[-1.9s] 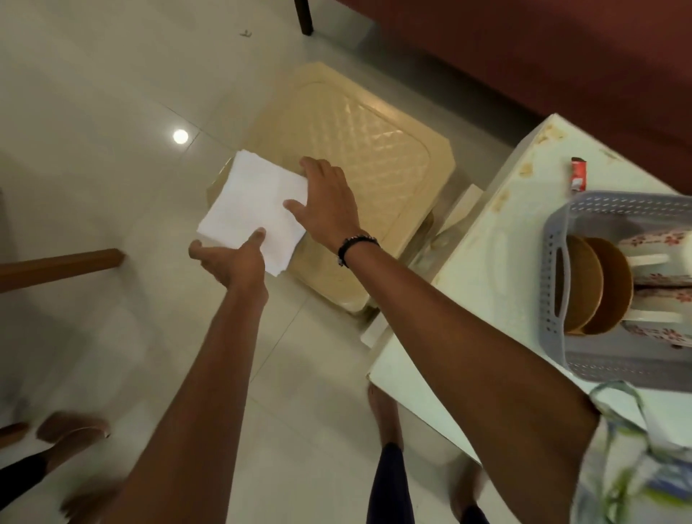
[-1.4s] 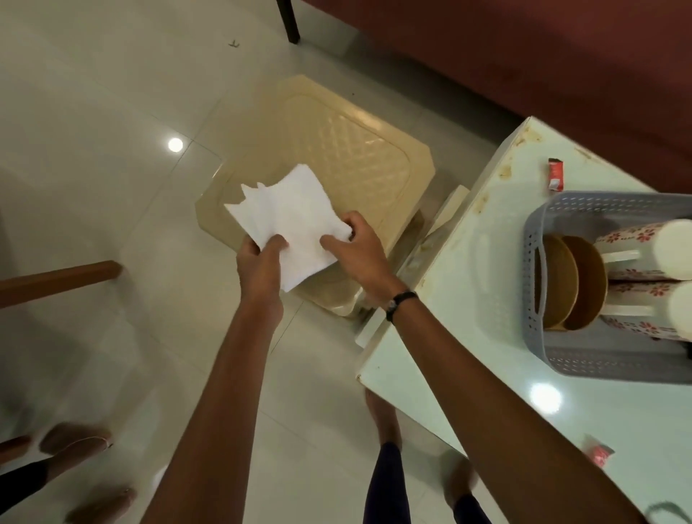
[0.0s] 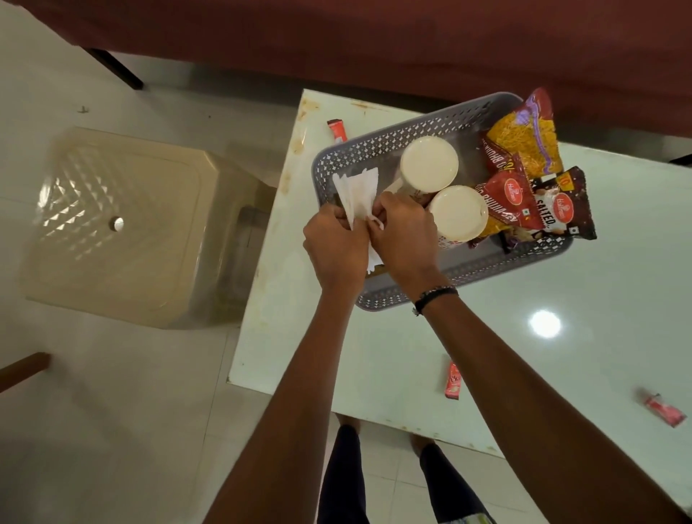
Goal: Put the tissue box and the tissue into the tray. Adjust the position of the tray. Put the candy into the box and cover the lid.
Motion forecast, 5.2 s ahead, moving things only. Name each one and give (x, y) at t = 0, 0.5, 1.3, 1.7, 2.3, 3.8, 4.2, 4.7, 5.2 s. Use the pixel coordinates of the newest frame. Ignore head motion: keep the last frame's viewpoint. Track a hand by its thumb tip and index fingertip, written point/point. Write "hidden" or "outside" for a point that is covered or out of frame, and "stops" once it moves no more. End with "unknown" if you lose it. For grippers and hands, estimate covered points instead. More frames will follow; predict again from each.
stack of white tissues: (358, 203) (357, 211) (505, 264) stops
grey plastic tray: (443, 203) (443, 203) (435, 206) (430, 205) (566, 270) (578, 291) (598, 291) stops
left hand: (358, 216)/(351, 218) (354, 217)/(347, 219) (327, 229)/(331, 231) (327, 214)/(343, 220) (463, 235)/(485, 251) (480, 252)/(465, 254) (568, 273)/(554, 250) outside outside
right hand: (370, 213)/(379, 210) (363, 213)/(372, 206) (569, 148)/(558, 164) (549, 155)/(544, 168) outside outside outside outside outside

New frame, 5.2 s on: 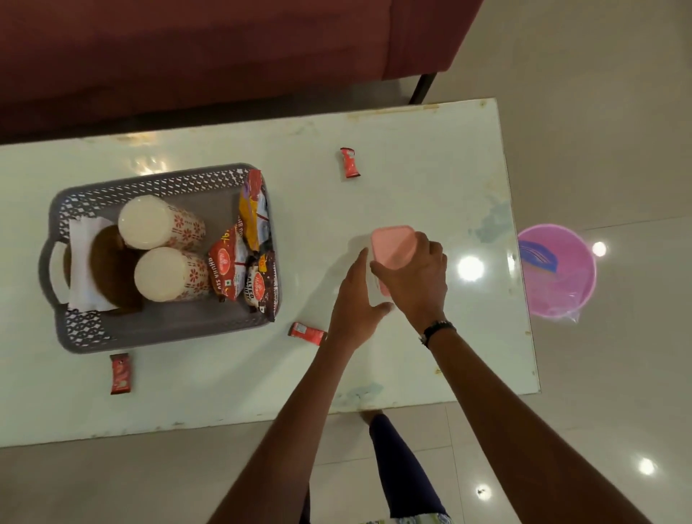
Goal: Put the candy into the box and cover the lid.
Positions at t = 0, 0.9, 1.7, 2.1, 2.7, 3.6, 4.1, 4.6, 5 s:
pink lid: (394, 247) (395, 263) (408, 237) (439, 243) stops
clear plastic box: (384, 278) (378, 269) (371, 251) (359, 249) (357, 256) stops
red wrapped candy: (308, 334) (308, 334) (308, 334) (308, 334) (311, 298) (316, 243) (330, 241) (318, 246) (353, 244)
red wrapped candy: (349, 162) (349, 162) (349, 162) (349, 162) (349, 162) (349, 162) (348, 177) (360, 245) (363, 258)
left hand: (400, 298)/(366, 249) (406, 303)/(370, 237) (359, 256)/(349, 229) (349, 262)/(335, 228) (316, 325)/(323, 296) (309, 247)/(316, 248) (321, 245)/(319, 242) (309, 249)/(317, 247) (341, 255)/(333, 239)
right hand: (371, 264)/(414, 235) (382, 268)/(383, 250) (410, 229)/(399, 232) (448, 248)/(443, 239) (437, 293)/(454, 274) (361, 190)/(357, 166) (361, 179)/(348, 177) (358, 242)/(360, 230) (380, 265)/(378, 246)

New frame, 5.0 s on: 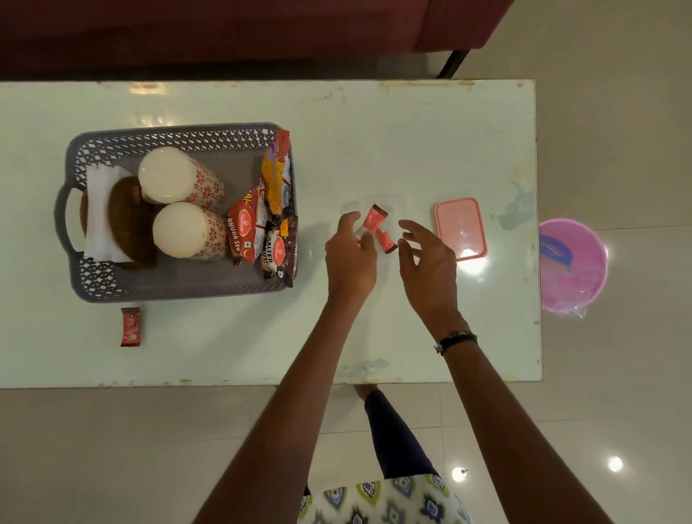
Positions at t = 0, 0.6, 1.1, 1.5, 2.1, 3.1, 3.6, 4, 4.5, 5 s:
pink lid: (461, 229) (461, 229) (461, 229) (461, 229) (461, 229) (461, 229) (461, 229) (461, 229) (456, 221) (404, 206)
red wrapped candy: (131, 326) (131, 326) (131, 319) (38, 282) (14, 242) outside (327, 219) (393, 218) (378, 219) (378, 219)
red wrapped candy: hidden outside outside outside outside (39, 224) (345, 215) (412, 221) (395, 223) (395, 223)
red wrapped candy: (374, 218) (383, 241) stops
left hand: (366, 226)/(357, 209) (173, 291)/(181, 281) (121, 320)/(111, 321) (30, 286)/(34, 290) (1, 242)/outside outside/(10, 210) (323, 219)/(340, 237) (374, 214)/(375, 233) (358, 239)/(351, 222) (358, 247)/(355, 217)
right hand: (403, 240)/(403, 221) (238, 252)/(232, 230) (84, 302)/(74, 287) outside outside (8, 226)/(14, 223) (342, 219)/(351, 224) (411, 227)/(421, 231) (444, 238)/(482, 214) (415, 225)/(417, 185)

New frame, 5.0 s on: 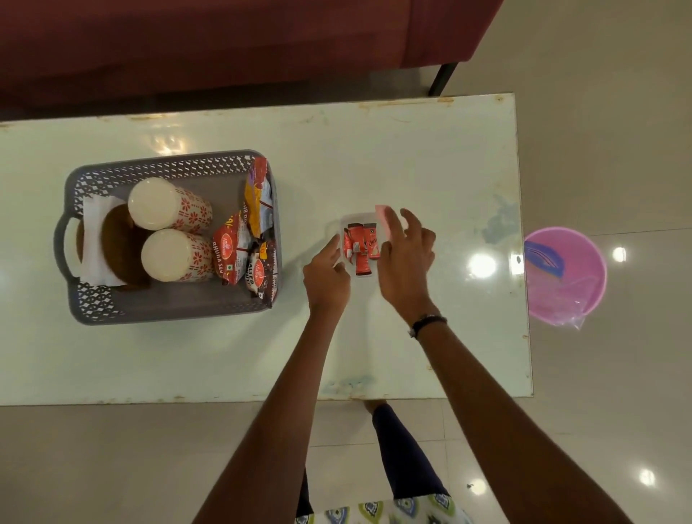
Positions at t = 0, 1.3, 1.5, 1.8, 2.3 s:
pink lid: (384, 224) (363, 245) (366, 245) (363, 241) (305, 232)
clear plastic box: (358, 242) (361, 251) (364, 251) (361, 247) (306, 239)
left hand: (337, 266)/(334, 237) (334, 252)/(337, 209) (333, 248)/(333, 211) (341, 254)/(333, 208) (322, 285)/(308, 245)
right hand: (392, 244)/(392, 205) (386, 253)/(380, 216) (387, 255)/(389, 246) (378, 251)/(379, 240) (327, 246)/(328, 229)

